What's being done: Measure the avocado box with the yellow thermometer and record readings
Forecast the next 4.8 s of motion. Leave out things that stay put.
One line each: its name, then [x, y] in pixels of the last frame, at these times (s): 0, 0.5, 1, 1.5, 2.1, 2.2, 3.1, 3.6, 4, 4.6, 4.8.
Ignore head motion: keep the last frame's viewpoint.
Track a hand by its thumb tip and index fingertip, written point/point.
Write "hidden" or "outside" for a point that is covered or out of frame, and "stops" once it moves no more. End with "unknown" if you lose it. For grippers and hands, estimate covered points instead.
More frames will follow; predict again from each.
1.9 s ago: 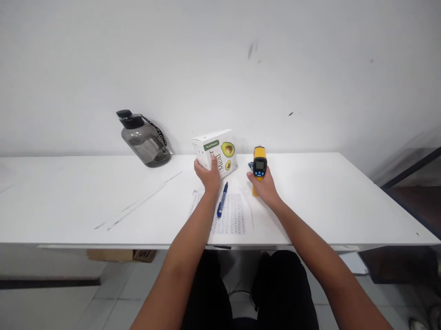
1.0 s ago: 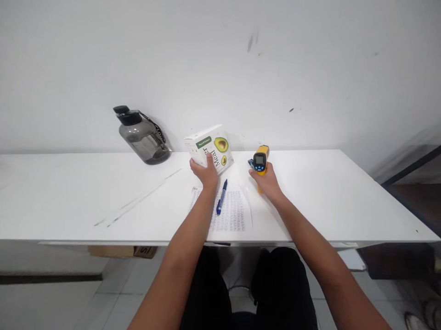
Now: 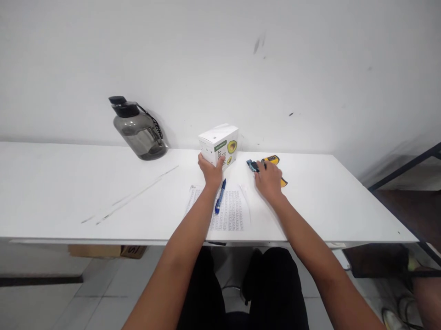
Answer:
blue pen: [220, 197] [225, 201] [235, 199] [243, 189] [254, 176] [259, 188] [262, 197] stops
paper record sheet: [220, 209] [220, 209] [220, 209] [220, 209] [219, 213] [220, 213] [220, 219] stops
left hand: [224, 157]/[203, 151] [223, 156]/[202, 152] [218, 152]/[195, 149] [248, 180]/[242, 187] [252, 226]/[249, 207] [258, 229]/[249, 208] stops
right hand: [256, 174]/[255, 163] [239, 194]/[224, 188] [244, 192]/[238, 194] [248, 190]/[241, 189] [258, 185]/[255, 183] [256, 186]/[259, 192] [244, 193]/[250, 203] stops

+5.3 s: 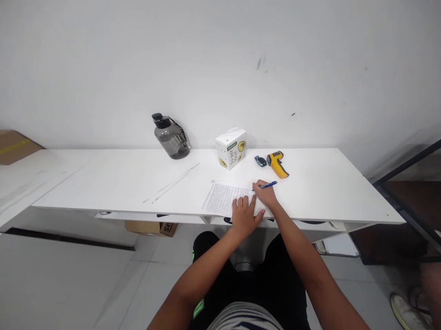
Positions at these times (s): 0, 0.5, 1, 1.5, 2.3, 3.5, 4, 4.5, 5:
yellow infrared thermometer: [276, 163] [276, 163] [276, 163] [276, 163] [273, 159] [250, 163] [250, 163] [273, 155] [277, 159]
blue pen: [266, 185] [254, 189] [248, 186] [238, 184] [228, 184] stops
left hand: [262, 209]/[254, 195] [260, 209]/[254, 196] [256, 205]/[254, 198] [240, 193]/[235, 184] [232, 157]/[221, 155] [227, 156]/[220, 150] [227, 157]/[221, 150] [225, 155]/[210, 148] [229, 156]/[213, 150]
right hand: [251, 181]/[258, 190] [254, 183]/[251, 177] [256, 184]/[252, 173] [249, 186]/[247, 172] [269, 167]/[275, 162] [249, 172]/[249, 165] [249, 172]/[249, 168] [269, 164]/[277, 157] [275, 166]/[281, 162]

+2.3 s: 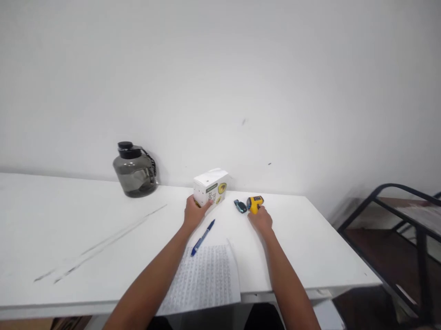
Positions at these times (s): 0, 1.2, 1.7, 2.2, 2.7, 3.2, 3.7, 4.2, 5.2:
white avocado box: [211, 189] [217, 197] [217, 196] [206, 190] [207, 188] [208, 187] [209, 191] stops
yellow infrared thermometer: [255, 204] [233, 210] [233, 209] [256, 201] [259, 205] [262, 210] stops
blue pen: [203, 237] [203, 237] [203, 237] [203, 237] [203, 237] [201, 241] [219, 232] [227, 225] [250, 237]
left hand: [212, 200]/[198, 197] [206, 200]/[199, 191] [207, 201]/[200, 191] [204, 198]/[187, 189] [208, 200]/[190, 191] [209, 200]/[192, 193] [205, 194]/[186, 184] [244, 278]/[240, 259] [251, 284]/[242, 256]
right hand: [251, 214]/[257, 208] [231, 221]/[231, 211] [231, 221]/[231, 215] [252, 211]/[259, 203] [258, 213]/[263, 207] [216, 237]/[200, 232] [232, 232]/[225, 232] [240, 231]/[234, 228] [235, 238]/[240, 249]

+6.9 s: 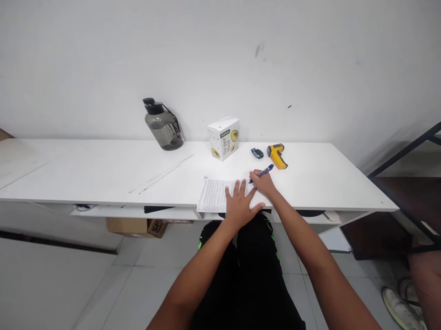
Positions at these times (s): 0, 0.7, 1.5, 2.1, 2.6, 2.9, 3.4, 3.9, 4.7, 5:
blue pen: [263, 173] [267, 173] [248, 168] [248, 168] [248, 169] stops
right hand: [251, 172]/[255, 180] [254, 164]/[254, 171] [258, 169]/[255, 165] [258, 170]/[255, 165] [258, 170]/[255, 165] [258, 169]/[255, 165] [257, 170]/[255, 166] [256, 170]/[253, 167] stops

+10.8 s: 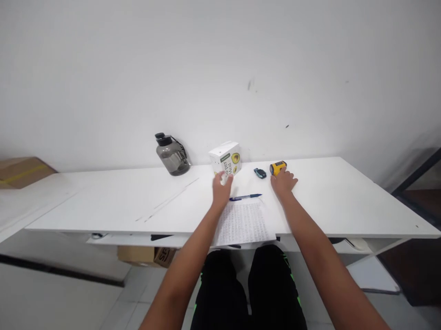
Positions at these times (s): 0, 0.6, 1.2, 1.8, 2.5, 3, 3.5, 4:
white avocado box: [226, 160] [230, 162] [237, 162] [237, 163] [227, 160] stops
yellow infrared thermometer: [278, 169] [272, 161] [252, 171] [252, 171] [273, 162] stops
right hand: [274, 175]/[283, 167] [267, 170]/[272, 165] [256, 184]/[254, 173] [256, 184]/[254, 173] [264, 168]/[269, 167] [266, 166]/[271, 165] [265, 167]/[270, 166] [265, 168]/[273, 163]

